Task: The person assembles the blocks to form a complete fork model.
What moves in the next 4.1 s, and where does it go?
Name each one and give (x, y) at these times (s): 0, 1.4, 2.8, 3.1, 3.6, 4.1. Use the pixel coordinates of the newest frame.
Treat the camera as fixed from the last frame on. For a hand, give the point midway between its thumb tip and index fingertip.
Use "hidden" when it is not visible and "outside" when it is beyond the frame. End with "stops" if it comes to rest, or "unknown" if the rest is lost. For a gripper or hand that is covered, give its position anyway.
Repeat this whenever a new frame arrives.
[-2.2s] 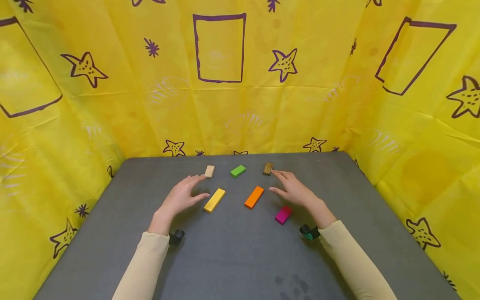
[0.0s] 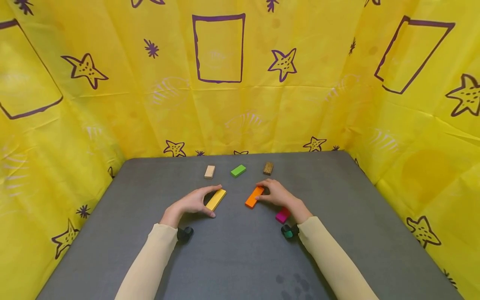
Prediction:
long yellow block: (215, 200) (218, 199) (231, 206) (233, 207) (235, 210) (235, 212)
left hand: (215, 202) (218, 200) (232, 208) (234, 210) (236, 213) (236, 215)

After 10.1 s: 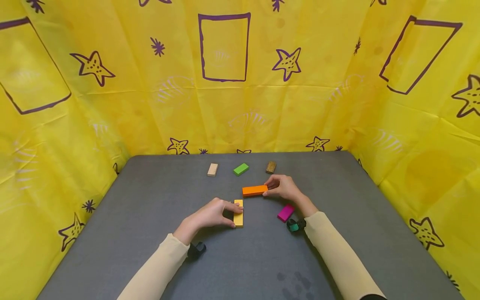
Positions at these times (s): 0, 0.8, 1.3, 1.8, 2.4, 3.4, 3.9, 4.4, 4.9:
long orange block: (255, 191) (250, 189) (247, 190) (243, 191) (241, 193) stops
right hand: (262, 192) (257, 190) (254, 191) (251, 192) (248, 194) (246, 196) stops

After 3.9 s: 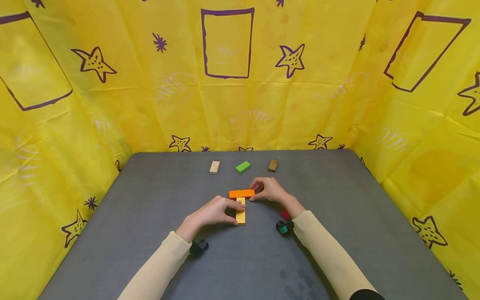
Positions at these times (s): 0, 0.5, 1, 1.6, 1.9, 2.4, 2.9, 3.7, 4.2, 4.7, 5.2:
right hand: (248, 195) (248, 197) (248, 197) (248, 197) (248, 197) (248, 197) (256, 193) (279, 200) (290, 207) (289, 213) (285, 214)

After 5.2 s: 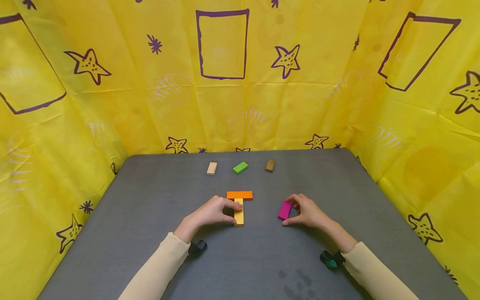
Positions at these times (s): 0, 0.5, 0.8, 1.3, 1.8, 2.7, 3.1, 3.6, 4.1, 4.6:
short magenta block: (285, 210) (283, 211) (283, 211) (278, 210) (267, 214) (253, 222) (248, 226) (244, 231) (241, 233) (240, 234)
right hand: (283, 214) (281, 215) (281, 214) (275, 214) (264, 217) (250, 227) (245, 231) (240, 236) (238, 239) (237, 239)

